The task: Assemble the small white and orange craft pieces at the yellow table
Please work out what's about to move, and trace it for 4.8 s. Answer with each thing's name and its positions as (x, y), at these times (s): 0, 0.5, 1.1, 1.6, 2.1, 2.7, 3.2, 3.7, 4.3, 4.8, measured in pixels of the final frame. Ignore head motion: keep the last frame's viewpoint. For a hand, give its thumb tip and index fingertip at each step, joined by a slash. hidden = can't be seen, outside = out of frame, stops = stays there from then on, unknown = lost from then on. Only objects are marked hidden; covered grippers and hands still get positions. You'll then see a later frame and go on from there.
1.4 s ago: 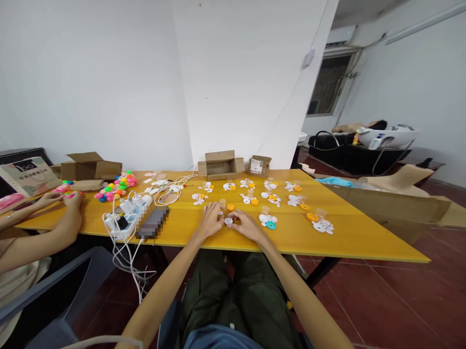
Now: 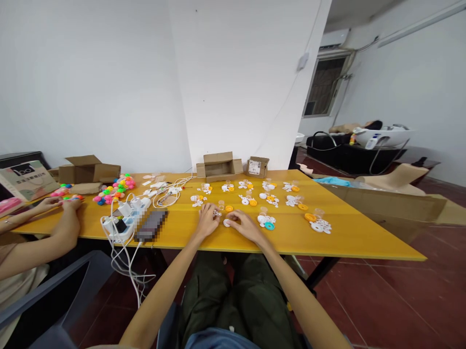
left hand: (216, 217)/(220, 214) (216, 218)/(221, 213) (229, 225)/(227, 222) stops
right hand: (226, 222)/(225, 221) (233, 212)/(230, 214) (230, 207)/(227, 210) (232, 207)/(229, 209) (230, 207)/(228, 209) (234, 217)/(231, 221) (231, 219)/(228, 224) (230, 220)/(227, 224) (228, 222)/(225, 226) (232, 224)/(224, 226)

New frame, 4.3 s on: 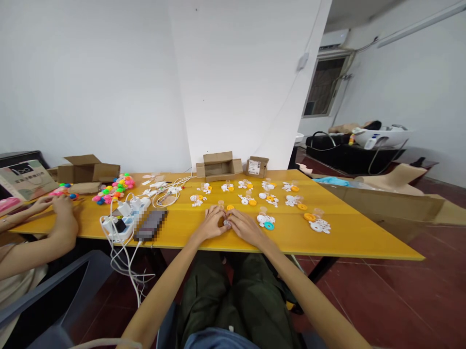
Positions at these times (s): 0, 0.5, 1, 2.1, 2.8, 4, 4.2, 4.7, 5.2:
left hand: (229, 227)/(227, 225) (230, 227)/(227, 225) (229, 227)/(227, 225) (229, 228)/(227, 224) (231, 229)/(227, 224) (217, 216)/(219, 213) (217, 215)/(220, 215) (220, 216)/(220, 216) (218, 216)/(218, 213)
right hand: (228, 222)/(224, 226) (231, 224)/(224, 226) (228, 222)/(225, 226) (236, 218)/(231, 220) stops

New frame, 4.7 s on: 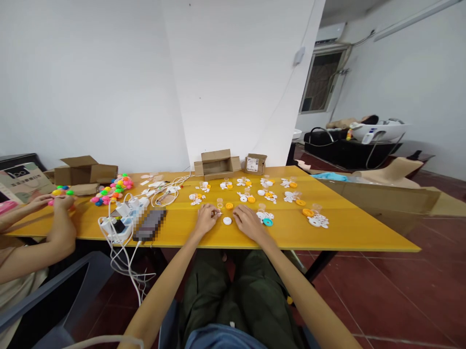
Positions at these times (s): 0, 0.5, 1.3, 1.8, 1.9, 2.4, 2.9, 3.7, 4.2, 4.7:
left hand: (219, 214)/(220, 214) (218, 214)/(217, 211) (228, 222)/(228, 217) (228, 225)/(226, 221) stops

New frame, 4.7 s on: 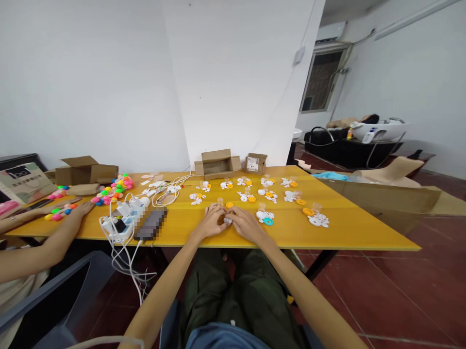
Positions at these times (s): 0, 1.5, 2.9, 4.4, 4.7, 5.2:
right hand: (232, 220)/(222, 221) (237, 215)/(230, 214) (227, 221)/(225, 221) stops

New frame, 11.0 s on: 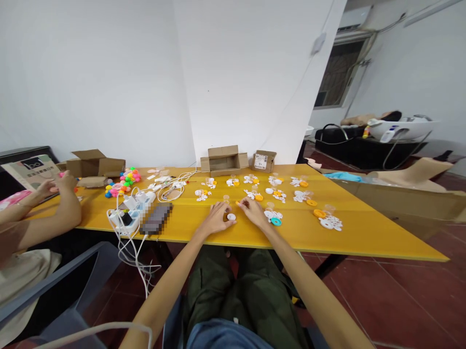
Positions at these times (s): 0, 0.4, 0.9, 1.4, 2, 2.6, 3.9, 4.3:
orange round plastic cap: (238, 204) (240, 208) (239, 210) (239, 211) (237, 212) (235, 212) stops
right hand: (236, 203)/(239, 207) (241, 206)/(243, 211) (236, 209)/(243, 215) (235, 211)/(241, 215) (236, 211)/(240, 214) (233, 215)/(238, 216) (234, 218)/(227, 218) (235, 218)/(225, 219)

